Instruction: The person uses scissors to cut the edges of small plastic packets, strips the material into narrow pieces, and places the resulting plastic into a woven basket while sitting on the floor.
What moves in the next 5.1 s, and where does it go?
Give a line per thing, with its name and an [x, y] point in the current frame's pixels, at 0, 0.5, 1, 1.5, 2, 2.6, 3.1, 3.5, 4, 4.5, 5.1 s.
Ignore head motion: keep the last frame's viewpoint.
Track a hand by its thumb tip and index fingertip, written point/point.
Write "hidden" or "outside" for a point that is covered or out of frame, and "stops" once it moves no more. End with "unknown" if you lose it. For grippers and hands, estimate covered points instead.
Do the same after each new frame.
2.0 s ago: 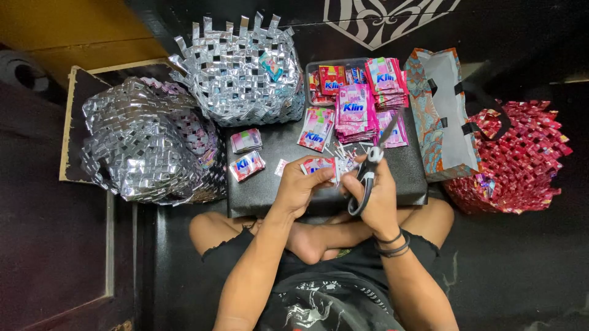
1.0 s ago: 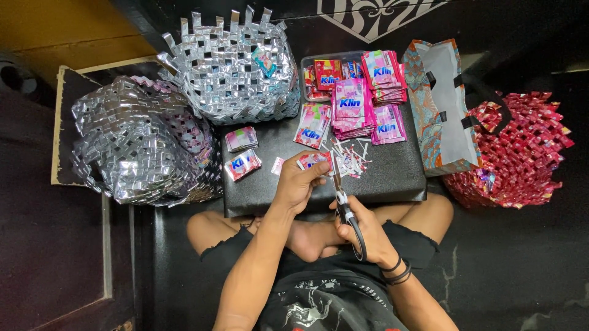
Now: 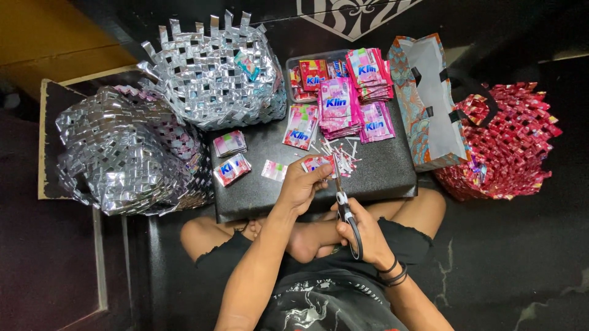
black-and-white scissors: [342, 198] [363, 188] [356, 154] [354, 159] [366, 157] [370, 158] [367, 158] [334, 204] stops
red half packet with Klin logo: [318, 165] [325, 168] [318, 178] [316, 171] [316, 175] [317, 177] [313, 179] [304, 168] [306, 168] stops
left hand: [331, 165]/[327, 161] [338, 173]/[332, 163] [322, 180]/[316, 156] [318, 176]/[319, 159] [327, 178]/[322, 170] [323, 183]/[322, 175] [325, 182]/[321, 175] [314, 169]/[313, 166] [313, 169]/[312, 164] [314, 168]/[314, 163] [317, 168]/[317, 163]
right hand: [335, 223]/[333, 211] [350, 209]/[350, 199] [330, 182]/[344, 162] [328, 173]/[345, 157] [332, 178]/[350, 158] [336, 178]/[354, 158] [334, 180]/[351, 159] [331, 235]/[327, 222] [330, 230]/[325, 214] stops

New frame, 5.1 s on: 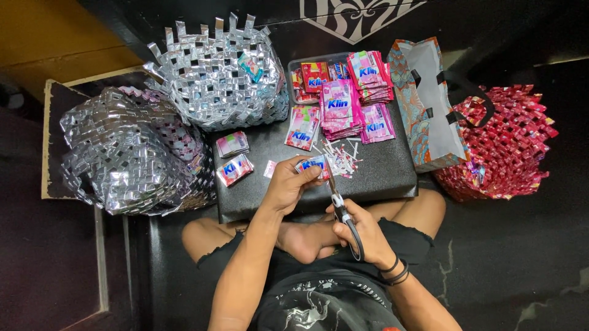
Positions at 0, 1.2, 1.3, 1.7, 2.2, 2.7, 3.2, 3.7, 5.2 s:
black-and-white scissors: [337, 200] [346, 156] [337, 157] [250, 156] [231, 145] [238, 146] [245, 140] [240, 119] [349, 140]
red half packet with Klin logo: [313, 167] [312, 179] [304, 179] [235, 175] [227, 169] stops
pink half packet with green patch: [271, 169] [271, 169] [271, 169] [271, 169] [271, 169] [271, 169] [271, 169] [266, 168] [312, 171]
left hand: [319, 168]/[319, 163] [315, 180]/[314, 177] [295, 181]/[294, 177] [226, 183]/[223, 183] [221, 175]/[216, 177] [220, 171]/[208, 172] [240, 178]/[220, 158] [292, 191]/[277, 170] [293, 167]/[300, 163]
right hand: [332, 226]/[329, 214] [326, 180]/[335, 163] [315, 179]/[326, 161] [247, 174]/[252, 153] [242, 165]/[238, 143] [251, 163]/[245, 143] [263, 154]/[253, 132] [261, 136]/[258, 118] [326, 165]/[335, 149]

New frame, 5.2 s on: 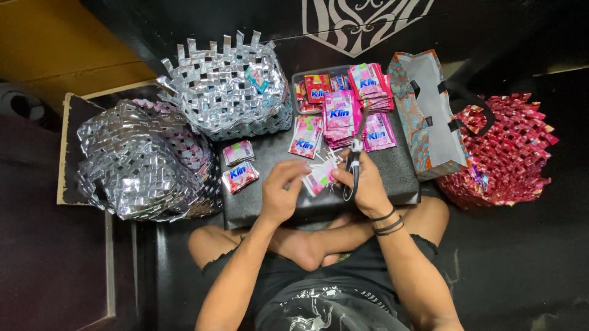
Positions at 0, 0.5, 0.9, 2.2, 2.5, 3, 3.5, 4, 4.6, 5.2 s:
black-and-white scissors: [356, 147] [367, 152] [368, 154] [345, 198] [336, 203] [338, 202] [339, 204] [342, 202] [358, 189] [354, 167]
pink half packet with green patch: [320, 177] [318, 177] [319, 179] [306, 172] [307, 172] [310, 172] [313, 173] [317, 175] [318, 175] [327, 180]
left hand: [302, 173]/[308, 169] [330, 180]/[319, 176] [333, 181]/[318, 181] [317, 174]/[314, 169] [320, 175]/[316, 170] [323, 176]/[318, 170] [325, 176]/[321, 171] [330, 178]/[325, 173] [331, 178]/[327, 172] [324, 185]/[318, 168]
right hand: [334, 172]/[342, 156] [339, 175]/[351, 158] [340, 182]/[352, 161] [339, 227]/[334, 208] [333, 231]/[327, 215] [335, 229]/[329, 216] [337, 230]/[332, 218] [337, 228]/[333, 217] [343, 210]/[345, 196] [332, 185]/[349, 164]

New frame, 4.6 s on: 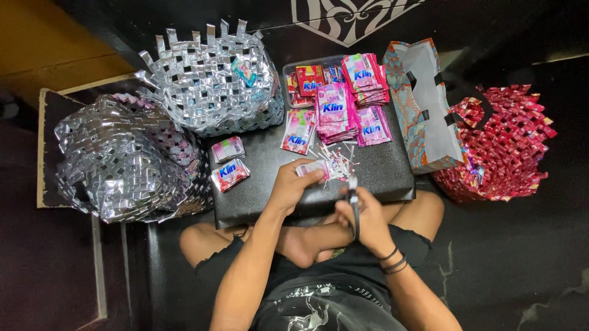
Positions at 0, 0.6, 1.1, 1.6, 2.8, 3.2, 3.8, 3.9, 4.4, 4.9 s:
black-and-white scissors: [352, 185] [348, 163] [362, 156] [345, 168] [327, 193] [327, 194] [337, 186] [350, 175] [347, 144] [305, 149]
pink half packet with green patch: [312, 170] [320, 176] [314, 177] [299, 166] [299, 163] [300, 164] [303, 163] [301, 163] [303, 166] [238, 161]
left hand: [325, 174]/[321, 168] [317, 182]/[312, 164] [327, 177]/[309, 152] [315, 167]/[306, 160] [317, 160]/[304, 157] [320, 160]/[306, 158] [319, 160]/[313, 158] [307, 157]/[312, 155] [306, 165]/[309, 159] [229, 168]/[228, 164]
right hand: [337, 206]/[340, 192] [326, 182]/[343, 159] [330, 172]/[345, 155] [327, 194]/[331, 173] [319, 216]/[317, 202] [320, 215]/[318, 203] [329, 206]/[327, 197] [332, 194]/[337, 181] [322, 165]/[333, 149] [286, 171]/[296, 154]

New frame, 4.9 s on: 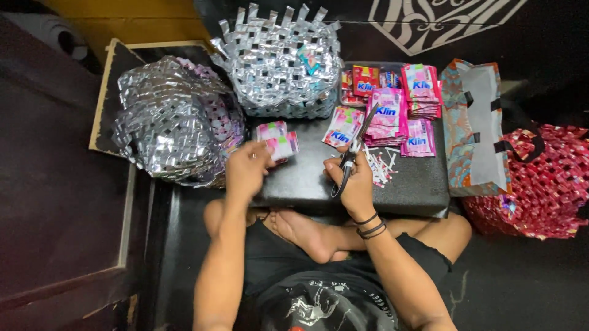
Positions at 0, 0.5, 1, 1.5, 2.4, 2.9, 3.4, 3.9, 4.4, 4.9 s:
black-and-white scissors: [354, 147] [370, 150] [383, 150] [389, 151] [408, 164] [421, 156] stops
pink half packet with green patch: [281, 146] [272, 130] [274, 130] [274, 130] [280, 133] stops
whole pink Klin packet: [343, 129] [343, 129] [343, 129] [343, 129] [349, 127] [349, 127] [361, 150] [364, 162] [360, 167] [381, 145]
left hand: [270, 151]/[269, 147] [260, 135]/[254, 131] [262, 134]/[253, 131] [259, 135]/[255, 133] [348, 145]/[348, 141] [339, 130]/[343, 128] [358, 165]/[361, 167] [354, 160]/[348, 155] [352, 160]/[347, 155] [367, 160]/[353, 143]
right hand: [328, 165]/[340, 150] [343, 165]/[354, 153] [355, 164]/[367, 151] [362, 165]/[373, 153] [382, 178]/[394, 166] [415, 177]/[431, 166] [390, 168]/[389, 158] [377, 165]/[376, 165] [381, 165]/[381, 161] [399, 161]/[400, 164]

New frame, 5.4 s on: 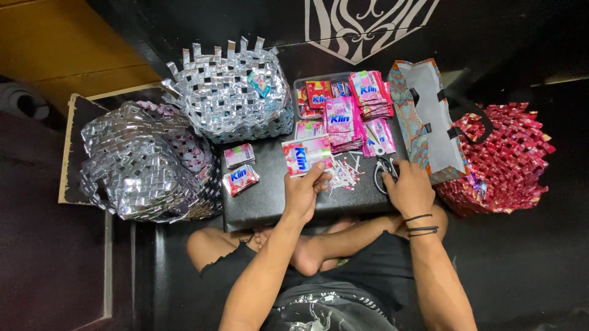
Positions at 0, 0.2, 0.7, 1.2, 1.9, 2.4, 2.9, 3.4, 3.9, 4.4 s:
black-and-white scissors: [379, 152] [379, 152] [394, 146] [361, 126] [357, 135] [334, 193] stops
left hand: [325, 165]/[321, 163] [326, 165]/[321, 162] [334, 172]/[328, 168] [333, 169]/[324, 166] [321, 164]/[313, 166] [323, 164]/[312, 163] [326, 165]/[314, 162] [328, 166]/[315, 162] stops
right hand: [384, 175]/[396, 164] [382, 180]/[396, 168] [366, 171]/[377, 148] [338, 155]/[352, 133] [339, 159]/[350, 142] [323, 224]/[326, 198] stops

